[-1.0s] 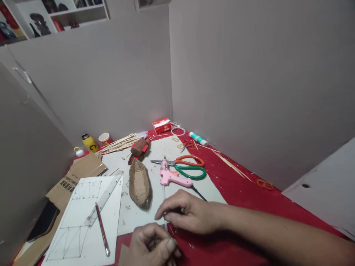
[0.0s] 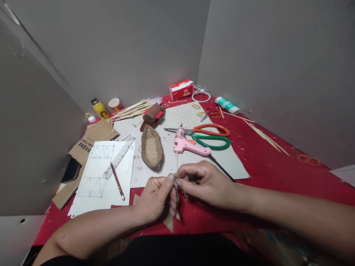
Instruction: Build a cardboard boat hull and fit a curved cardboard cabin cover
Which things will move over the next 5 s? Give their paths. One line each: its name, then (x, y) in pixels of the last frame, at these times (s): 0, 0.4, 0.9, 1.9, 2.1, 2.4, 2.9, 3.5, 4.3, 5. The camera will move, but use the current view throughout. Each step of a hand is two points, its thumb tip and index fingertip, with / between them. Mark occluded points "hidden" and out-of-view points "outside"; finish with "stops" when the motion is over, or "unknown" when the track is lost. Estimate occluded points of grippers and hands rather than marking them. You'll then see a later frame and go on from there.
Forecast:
left hand: (172, 174)/(174, 202) (182, 193)/(182, 230) (173, 177)/(178, 207) (187, 217)/(178, 230) (189, 211)/(195, 223) (176, 184)/(182, 200) (172, 179)/(177, 190) (176, 187)/(190, 202) (186, 216)/(178, 245) (138, 122)/(137, 122)
right hand: (175, 181)/(179, 189) (177, 167)/(179, 174) (175, 180)/(177, 190) (181, 178)/(181, 184) (185, 174)/(189, 184) (175, 188)/(173, 188) (176, 180)/(170, 184) (179, 172)/(181, 180) (186, 161)/(173, 157) (181, 168)/(174, 162)

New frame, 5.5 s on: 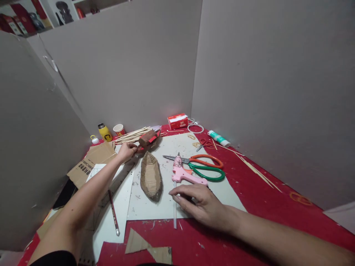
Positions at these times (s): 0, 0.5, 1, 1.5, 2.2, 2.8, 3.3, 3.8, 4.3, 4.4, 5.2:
plain cardboard boat hull: (151, 176) (151, 176) (151, 176) (151, 176) (151, 176) (151, 176) (151, 176) (151, 176) (150, 177) (151, 176) (154, 192)
brown and red model boat with cabin: (149, 140) (139, 130) (170, 161) (174, 151) (155, 144) (164, 150) (174, 151) (190, 140) (189, 138) (187, 135) (192, 141)
left hand: (140, 148)/(139, 146) (128, 140)/(128, 139) (142, 159)/(144, 155) (148, 153)/(152, 156) (134, 148)/(137, 144) (144, 154)/(147, 149) (149, 159)/(152, 148) (138, 149)/(139, 149) (147, 161)/(146, 154) (145, 159)/(145, 154) (152, 170)/(156, 171)
right hand: (176, 197)/(169, 198) (179, 183)/(173, 178) (187, 172)/(179, 147) (194, 160)/(186, 156) (186, 161)/(184, 153) (185, 165)/(179, 155) (194, 152)/(189, 150) (203, 142)/(200, 140) (194, 139)/(195, 137) (193, 137)/(192, 138) (162, 169)/(163, 174)

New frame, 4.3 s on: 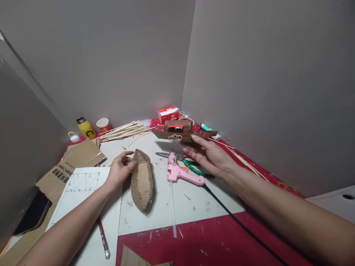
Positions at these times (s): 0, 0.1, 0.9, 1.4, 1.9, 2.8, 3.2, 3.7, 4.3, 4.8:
plain cardboard boat hull: (143, 181) (142, 180) (143, 201) (140, 202) (138, 209) (134, 217) (138, 220) (140, 222) (141, 224) (124, 173)
left hand: (137, 162)/(136, 154) (136, 160)/(135, 154) (144, 174)/(149, 174) (145, 173)/(148, 176) (141, 160)/(159, 171) (145, 164)/(160, 184) (147, 165)/(163, 187) (146, 164)/(162, 188) (146, 166)/(165, 188) (106, 146)/(124, 150)
right hand: (190, 135)/(190, 132) (188, 133)/(187, 133) (155, 170)/(157, 176) (154, 170)/(151, 168) (150, 170)/(149, 175) (148, 167)/(143, 166) (149, 162)/(148, 168) (157, 141)/(149, 151) (145, 156)/(154, 173) (144, 174)/(144, 172)

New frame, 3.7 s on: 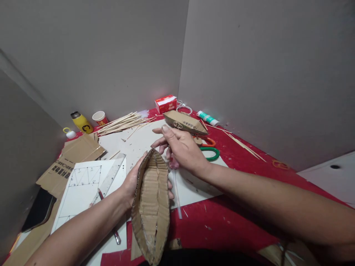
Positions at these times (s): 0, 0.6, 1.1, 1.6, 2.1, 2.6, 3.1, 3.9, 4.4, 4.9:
plain cardboard boat hull: (151, 207) (154, 206) (135, 158) (145, 152) (140, 167) (138, 173) (139, 176) (143, 171) (142, 167) (143, 168)
left hand: (149, 153)/(167, 174) (149, 155)/(169, 175) (106, 138)/(125, 141) (97, 134)/(119, 133) (131, 147)/(131, 144) (139, 168)/(139, 169) (138, 167)/(140, 169) (138, 163)/(142, 156) (148, 180)/(146, 183) (147, 178)/(146, 181)
right hand: (160, 128)/(152, 139) (148, 144)/(159, 160) (149, 163)/(147, 161) (165, 153)/(162, 154) (153, 153)/(154, 154) (159, 171)/(151, 174) (152, 172)/(151, 175) (156, 176)/(158, 178) (156, 175)/(161, 177) (157, 173)/(160, 176)

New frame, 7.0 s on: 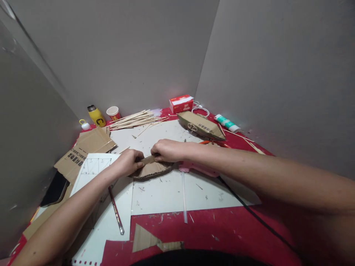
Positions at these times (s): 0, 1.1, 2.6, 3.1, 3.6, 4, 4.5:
plain cardboard boat hull: (151, 168) (166, 141) (141, 131) (147, 129) (152, 134) stops
pink hot glue gun: (194, 167) (194, 167) (194, 167) (194, 167) (194, 167) (193, 162) (233, 154)
left hand: (142, 164)/(143, 166) (137, 134)/(141, 141) (118, 117)/(123, 120) (127, 124)/(128, 122) unknown
right hand: (157, 159)/(156, 160) (159, 135)/(158, 138) (160, 124)/(154, 126) (158, 123)/(157, 122) (188, 133)/(182, 128) (200, 169)/(195, 165) (246, 160)/(234, 153)

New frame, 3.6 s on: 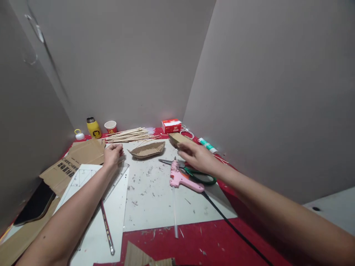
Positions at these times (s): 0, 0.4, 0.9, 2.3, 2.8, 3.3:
brown and red model boat with cabin: (182, 142) (182, 142) (182, 142) (191, 136) (185, 149) (160, 155)
pink hot glue gun: (183, 180) (183, 178) (214, 170) (248, 175) stops
right hand: (179, 152)/(175, 147) (189, 185)/(185, 181) (224, 177)/(215, 171) (192, 144)/(192, 128) (196, 157)/(182, 149) (166, 167)/(164, 149)

